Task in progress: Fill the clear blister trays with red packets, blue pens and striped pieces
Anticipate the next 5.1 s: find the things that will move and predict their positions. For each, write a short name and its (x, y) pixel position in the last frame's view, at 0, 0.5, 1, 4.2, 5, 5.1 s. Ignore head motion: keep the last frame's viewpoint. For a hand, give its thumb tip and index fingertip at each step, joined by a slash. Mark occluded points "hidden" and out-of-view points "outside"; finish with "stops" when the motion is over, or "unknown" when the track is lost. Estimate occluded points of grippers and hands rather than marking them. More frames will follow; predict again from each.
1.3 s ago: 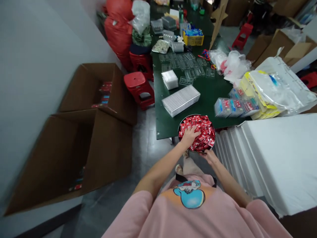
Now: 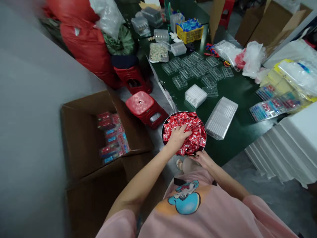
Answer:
round tin of red packets: (184, 134) (189, 125) (204, 122) (207, 122) stops
left hand: (187, 135)/(192, 133) (189, 125)/(193, 125) (206, 123)/(210, 124) unknown
right hand: (196, 154)/(196, 150) (193, 142)/(195, 138) (202, 136)/(204, 136) unknown

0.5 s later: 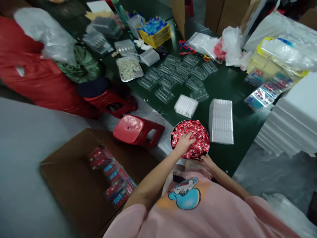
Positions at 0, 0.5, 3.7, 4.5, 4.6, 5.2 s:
round tin of red packets: (190, 139) (204, 131) (207, 129) stops
left hand: (190, 142)/(195, 140) (207, 133)/(212, 133) unknown
right hand: (200, 157)/(200, 151) (207, 147)/(208, 145) unknown

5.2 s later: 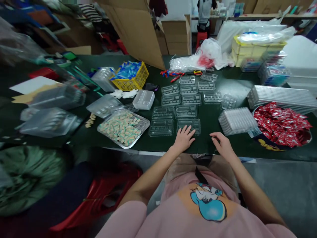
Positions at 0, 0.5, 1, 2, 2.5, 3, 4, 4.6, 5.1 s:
short stack of clear blister trays: (237, 121) (233, 118) (234, 118) (237, 119) (231, 136) (230, 137) (223, 153) stops
clear blister tray: (228, 101) (228, 101) (233, 98) (215, 108) stops
left hand: (194, 139)/(196, 131) (209, 115)/(210, 108) (224, 102)/(222, 97) (231, 113)/(228, 109) (227, 128)/(224, 126) (227, 128)/(221, 129) (224, 133)/(219, 136) (222, 137)/(219, 137) (226, 135)/(221, 137)
right hand: (212, 138)/(209, 135) (239, 117)/(240, 113) (238, 120)/(237, 115) (251, 131)/(255, 125) (247, 145)/(246, 141) (252, 132)/(248, 127) (236, 137)/(227, 130) (233, 141)/(228, 132) (233, 141)/(228, 131)

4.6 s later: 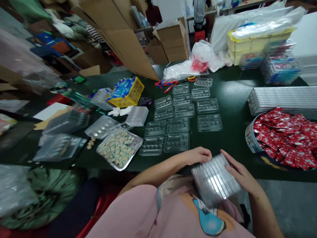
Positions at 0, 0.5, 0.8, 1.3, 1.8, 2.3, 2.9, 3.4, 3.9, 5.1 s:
short stack of clear blister trays: (215, 180) (216, 179) (217, 178) (219, 180) (220, 179) (221, 179) (221, 178) (223, 177) (228, 168) (229, 165)
clear blister tray: hidden hidden hidden (208, 149) (214, 143) (216, 136) stops
clear blister tray: hidden hidden hidden hidden hidden hidden hidden hidden (240, 100) (233, 83)
left hand: (211, 163)/(209, 162) (216, 161)/(212, 162) (217, 160)/(213, 161) (211, 143)/(207, 144) (211, 138)/(212, 135) (222, 163)/(218, 162) (223, 158)/(218, 158) unknown
right hand: (226, 166)/(222, 152) (225, 168)/(221, 154) (227, 168)/(223, 154) (229, 171)/(224, 157) (231, 169)/(226, 155) (232, 168)/(228, 154) (232, 169)/(227, 155) (233, 167)/(227, 155) (237, 160)/(231, 149) (238, 156)/(236, 144)

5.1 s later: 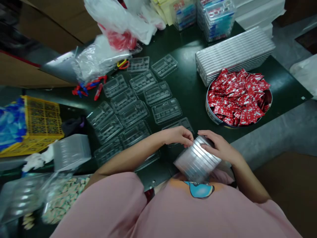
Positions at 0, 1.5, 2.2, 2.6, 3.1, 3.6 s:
short stack of clear blister trays: (197, 160) (199, 157) (200, 158) (200, 164) (200, 168) (200, 163)
clear blister tray: hidden (188, 82) (172, 74) stops
clear blister tray: hidden hidden hidden hidden (186, 141) (188, 91)
left hand: (195, 147)/(192, 146) (189, 78)/(187, 71) (198, 128)/(195, 130) (197, 148)/(194, 146) (191, 132)/(186, 133) (185, 81)/(185, 81)
right hand: (203, 146)/(197, 135) (206, 145)/(198, 136) (207, 144)/(203, 132) (206, 151)/(202, 137) (208, 154)/(202, 143) (208, 151)/(202, 140)

